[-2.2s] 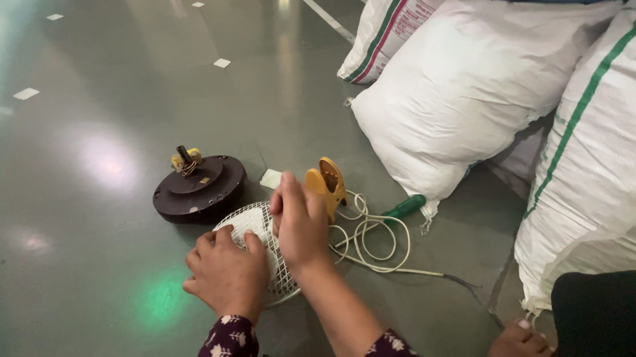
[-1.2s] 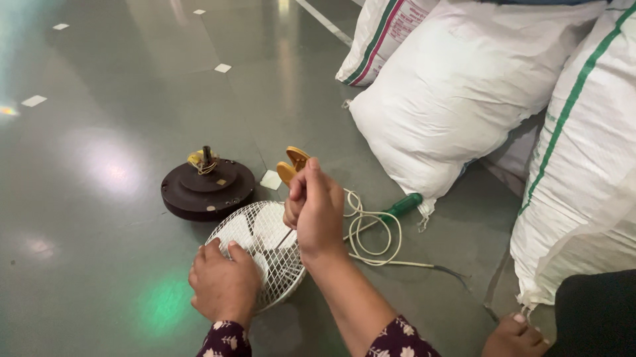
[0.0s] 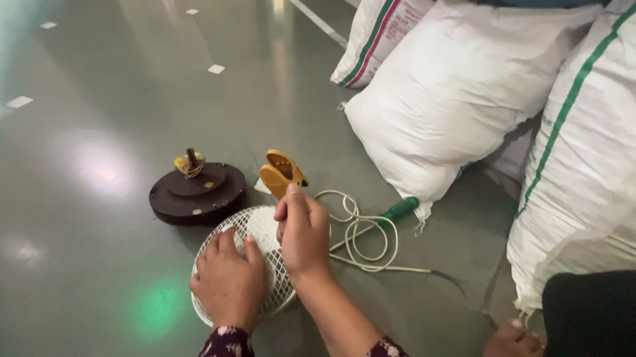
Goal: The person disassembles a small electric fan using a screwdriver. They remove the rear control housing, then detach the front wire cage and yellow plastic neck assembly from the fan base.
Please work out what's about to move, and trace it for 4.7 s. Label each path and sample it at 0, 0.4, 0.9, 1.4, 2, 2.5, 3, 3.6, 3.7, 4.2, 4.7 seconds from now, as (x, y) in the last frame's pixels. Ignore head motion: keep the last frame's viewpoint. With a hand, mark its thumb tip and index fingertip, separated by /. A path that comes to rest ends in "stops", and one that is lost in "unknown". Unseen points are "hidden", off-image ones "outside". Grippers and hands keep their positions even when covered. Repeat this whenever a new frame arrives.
right hand: (295, 183)/(283, 215) (293, 196)/(282, 228) (255, 202)/(251, 232) (263, 191)/(251, 218) (275, 177)/(259, 214) (271, 195)/(258, 232) (275, 188)/(264, 220) (253, 209)/(254, 228) (247, 211)/(250, 231) (266, 185)/(262, 186) (263, 249)/(262, 234)

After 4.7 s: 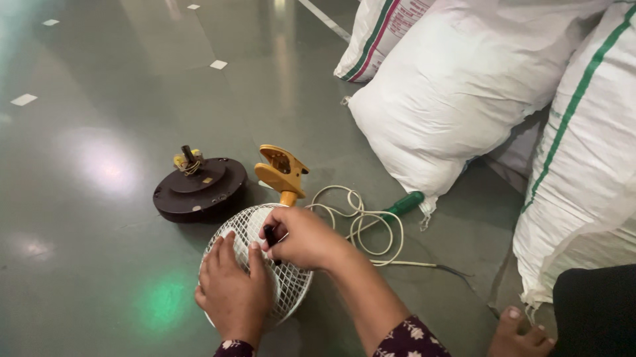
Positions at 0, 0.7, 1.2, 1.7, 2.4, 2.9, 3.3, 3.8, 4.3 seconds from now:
small white wire-cage fan with yellow clamp: (258, 261) (259, 263) (255, 267) (268, 273) (274, 272) (275, 272) (273, 271) (274, 275) (267, 275)
small black-handled screwdriver: (271, 239) (296, 190) (297, 203) (307, 197) (298, 196) (294, 199) (292, 199) (264, 214) hidden
left hand: (255, 247)/(228, 234) (253, 248)/(226, 235) (254, 249)/(242, 225) (290, 245)/(275, 215) (273, 243)/(269, 224) (271, 242)/(256, 224) (270, 242)/(255, 225) (282, 227)/(262, 203) (238, 179)/(266, 207)
right hand: (267, 253)/(267, 237) (299, 177)/(301, 169) (301, 191)/(304, 184) (301, 187)/(303, 175) (295, 190)/(301, 180) (287, 197)/(295, 191) (285, 200)/(288, 179) (268, 215)/(266, 204) (289, 225)/(286, 224)

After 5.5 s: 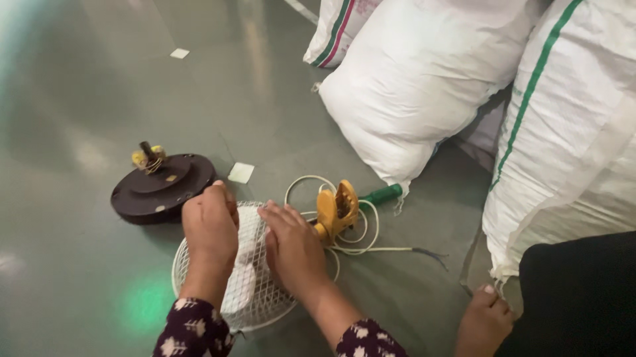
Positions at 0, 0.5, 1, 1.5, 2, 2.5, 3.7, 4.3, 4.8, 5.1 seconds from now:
small white wire-cage fan with yellow clamp: (244, 265) (248, 264) (248, 266) (246, 266) (245, 266) (246, 269) (244, 263) (243, 263) (256, 263) (261, 265)
small black-handled screwdriver: hidden hidden hidden hidden (183, 237) hidden hidden (178, 230) (209, 238) (218, 235)
left hand: (218, 176)/(226, 212) (199, 181)/(206, 213) (194, 185)/(207, 218) (167, 194)/(172, 226) (146, 183)/(160, 215) (182, 206)/(204, 239) (193, 197)/(205, 207) (188, 212)/(204, 224) (221, 240)/(209, 216) (225, 241)/(211, 215)
right hand: (270, 231)/(261, 210) (272, 231)/(264, 212) (271, 231)/(264, 211) (270, 230)/(263, 211) (271, 228)/(265, 211) (271, 230)/(265, 213) (270, 229)/(265, 212) (271, 230)/(266, 212) (219, 244)/(201, 224) (206, 247)/(225, 237)

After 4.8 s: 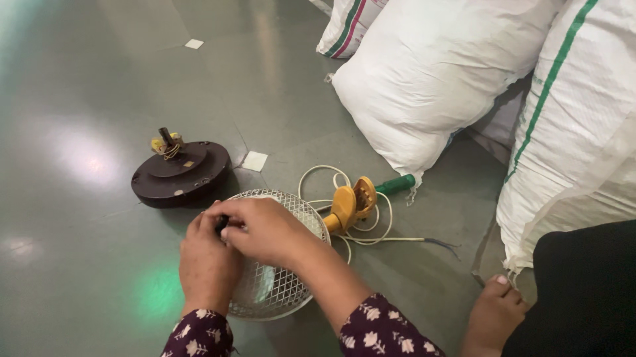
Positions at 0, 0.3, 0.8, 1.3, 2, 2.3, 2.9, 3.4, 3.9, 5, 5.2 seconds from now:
small white wire-cage fan with yellow clamp: (266, 253) (271, 254) (271, 253) (272, 252) (272, 254) (272, 254) (270, 254) (270, 252) (257, 247) (256, 237) (257, 241)
small black-handled screwdriver: (222, 225) (231, 223) (217, 222) (222, 228) (223, 225) (223, 225) (223, 226) (223, 226) (278, 181) (269, 179) (267, 180)
left hand: (233, 228)/(220, 204) (237, 229)/(222, 202) (240, 230)/(220, 213) (244, 232)/(222, 204) (245, 225)/(225, 198) (241, 228)/(223, 208) (243, 229)/(221, 208) (237, 230)/(224, 208) (220, 221)/(190, 226) (285, 223)/(257, 203) (288, 228)/(264, 201)
right hand: (231, 232)/(214, 211) (218, 234)/(237, 225) (222, 228)/(214, 217) (203, 239)/(223, 223) (207, 233)/(204, 210) (214, 226)/(224, 214) (218, 227)/(235, 213) (220, 236)/(209, 223) (276, 160)/(283, 161) (256, 149)/(271, 166) (250, 156)/(272, 170)

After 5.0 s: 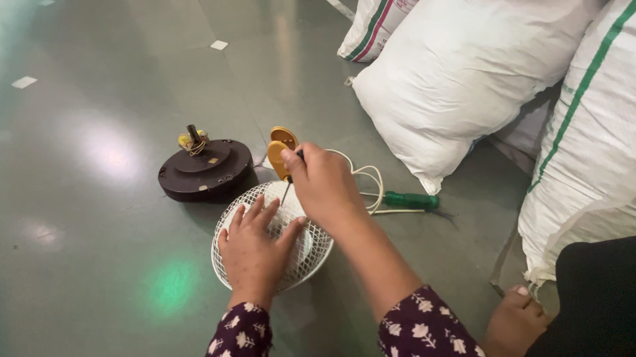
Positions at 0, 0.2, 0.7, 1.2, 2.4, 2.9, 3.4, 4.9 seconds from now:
small black-handled screwdriver: (291, 178) (289, 178) (297, 181) (288, 189) (291, 177) (298, 172) (287, 176) (277, 188)
left hand: (302, 222)/(275, 201) (306, 227)/(282, 199) (300, 223)/(285, 207) (296, 225)/(283, 208) (298, 222)/(278, 207) (297, 224)/(278, 206) (294, 222)/(278, 205) (284, 219)/(267, 208)
right hand: (281, 147)/(294, 164) (275, 154)/(294, 169) (280, 181)/(295, 182) (274, 183)/(290, 190) (277, 174)/(293, 175) (284, 164)/(297, 172) (273, 176)/(287, 177) (273, 193)/(275, 183)

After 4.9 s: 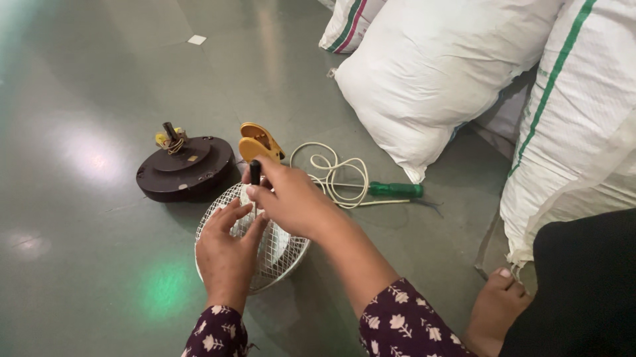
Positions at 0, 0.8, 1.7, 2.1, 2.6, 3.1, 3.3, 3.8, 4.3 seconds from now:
small black-handled screwdriver: (255, 185) (291, 179) (249, 183) (260, 189) (247, 188) (246, 195) (249, 193) (236, 193) (225, 186)
left hand: (266, 217)/(248, 206) (266, 216)/(233, 210) (260, 216)/(232, 207) (261, 216)/(238, 212) (252, 218)/(242, 220) (259, 215)/(245, 218) (258, 215)/(248, 219) (256, 217)/(245, 219) (252, 219)/(244, 214)
right hand: (251, 190)/(254, 181) (299, 164)/(295, 165) (241, 188)/(248, 183) (248, 190)/(258, 185) (238, 192)/(239, 172) (233, 186)/(222, 170) (231, 182)/(242, 172) (228, 185)/(219, 172) (217, 190)/(212, 163)

